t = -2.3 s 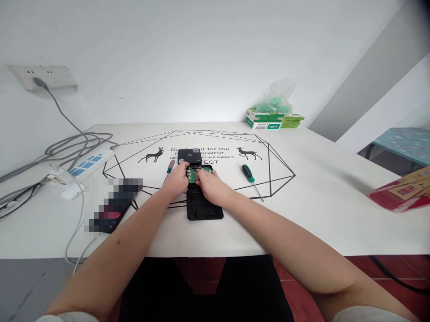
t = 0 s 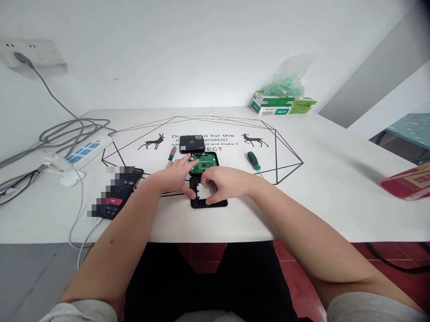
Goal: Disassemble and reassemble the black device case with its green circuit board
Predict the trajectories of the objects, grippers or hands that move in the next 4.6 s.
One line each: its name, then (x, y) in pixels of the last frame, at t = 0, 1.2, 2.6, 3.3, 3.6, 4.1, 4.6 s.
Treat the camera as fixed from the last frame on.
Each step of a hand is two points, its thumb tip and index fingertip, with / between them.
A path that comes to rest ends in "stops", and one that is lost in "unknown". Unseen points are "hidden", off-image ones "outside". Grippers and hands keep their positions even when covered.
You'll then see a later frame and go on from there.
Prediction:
green and black screwdriver: (255, 164) (238, 152) (232, 136) stops
left hand: (195, 198)/(198, 162) (175, 159)/(175, 165) (200, 156)/(194, 164) (202, 157)/(195, 164) (202, 157)/(197, 164) (202, 158)/(196, 164) (205, 162)/(198, 170)
right hand: (206, 204)/(208, 190) (227, 137)/(236, 143) (240, 125)/(239, 128) (240, 125)/(240, 128) (241, 125)/(241, 128) (241, 125)/(240, 128) (238, 129)/(238, 119)

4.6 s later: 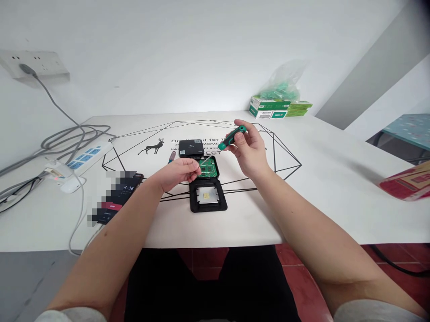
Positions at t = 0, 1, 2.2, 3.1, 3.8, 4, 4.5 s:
green and black screwdriver: (227, 141) (200, 167) (199, 163) stops
left hand: (203, 166)/(197, 174) (196, 190)/(196, 194) (194, 190)/(192, 190) (169, 165)/(171, 164) (168, 170)/(174, 166) (170, 170)/(176, 166) (171, 170)/(175, 160)
right hand: (235, 133)/(235, 124) (199, 162)/(191, 147) (199, 161)/(193, 150) (200, 160)/(197, 147) (199, 160)/(205, 150) (203, 158)/(198, 148) (208, 154)/(198, 146)

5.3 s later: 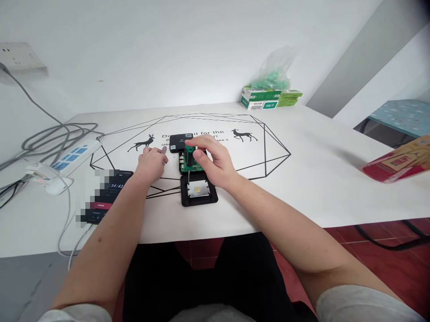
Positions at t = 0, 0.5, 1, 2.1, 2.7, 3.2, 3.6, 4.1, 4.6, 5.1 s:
green and black screwdriver: (189, 157) (194, 155) (189, 157) (186, 156) (211, 136) (206, 139) (197, 154) (189, 166) (186, 173) (189, 172)
left hand: (162, 161)/(167, 163) (165, 159)/(167, 159) (168, 153)/(168, 157) (181, 157)/(185, 160) (185, 164)/(188, 170) (186, 167)/(188, 173) (188, 189)/(190, 192) (186, 194)/(192, 197) (185, 173)/(186, 175) (161, 162)/(166, 158)
right hand: (194, 153)/(183, 147) (190, 150)/(195, 143) (193, 153)/(184, 144) (188, 161)/(182, 142) (211, 136)/(222, 114) (205, 140)/(214, 121) (194, 159)/(196, 137) (192, 170)/(184, 153) (194, 169)/(181, 162) (188, 179)/(185, 162)

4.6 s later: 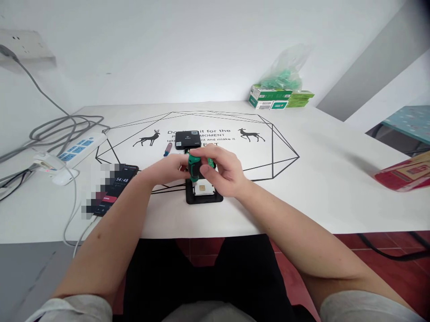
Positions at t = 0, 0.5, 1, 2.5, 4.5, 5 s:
left hand: (189, 170)/(191, 172) (165, 158)/(170, 154) (165, 159)/(167, 161) (190, 149)/(182, 152) (184, 148)/(185, 153) (184, 150)/(186, 153)
right hand: (202, 166)/(190, 158) (195, 176)/(194, 158) (192, 173)/(186, 157) (202, 157)/(194, 151) (197, 164)/(193, 157) (199, 164)/(187, 156)

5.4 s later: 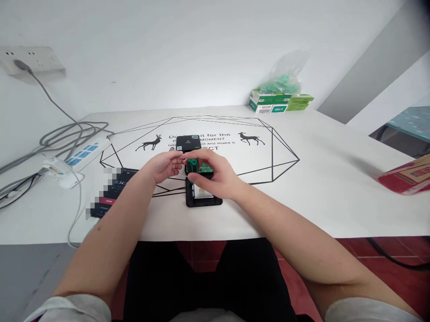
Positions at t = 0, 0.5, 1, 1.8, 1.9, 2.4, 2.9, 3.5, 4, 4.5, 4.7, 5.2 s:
green and black screwdriver: (192, 168) (208, 142) (207, 144) (210, 144) (217, 145) (216, 154) (215, 157) (219, 158) (215, 160) stops
right hand: (191, 172)/(183, 158) (208, 148)/(215, 127) (205, 151)/(210, 131) (209, 151)/(211, 130) (213, 150)/(216, 128) (211, 162)/(208, 143) (210, 164)/(207, 147) (207, 158)/(217, 149) (218, 148)/(208, 146) (221, 147)/(217, 147) (215, 150)/(224, 148) (217, 150)/(214, 149)

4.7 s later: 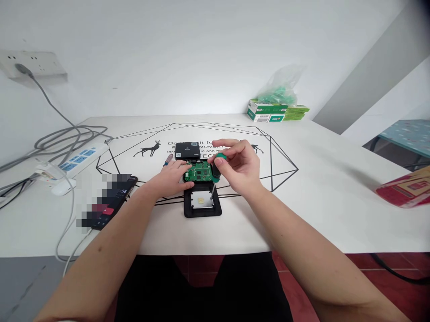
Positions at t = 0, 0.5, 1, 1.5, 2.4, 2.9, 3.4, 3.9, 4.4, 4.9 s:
green and black screwdriver: (217, 168) (215, 168) (217, 169) (219, 171) (219, 167) (214, 171) (219, 167) (216, 170) (234, 150) hidden
black plastic case cover: (202, 200) (202, 200) (202, 200) (202, 200) (202, 200) (202, 200) (203, 202) (203, 203) (207, 202) (191, 154)
left hand: (193, 183)/(192, 168) (194, 183)/(193, 169) (194, 182)/(192, 167) (194, 182)/(192, 167) (195, 182)/(195, 168) (199, 182)/(200, 174) (207, 206)/(200, 198) (209, 208)/(201, 199) (208, 204)/(204, 193) (193, 154)/(188, 152)
right hand: (215, 160)/(224, 158) (218, 160)/(214, 159) (219, 159)/(220, 156) (221, 160)/(209, 160) (205, 170)/(217, 154) (217, 162)/(215, 159) (207, 168)/(225, 160) (217, 164)/(219, 161) (229, 142)/(229, 133) (209, 157)/(209, 149)

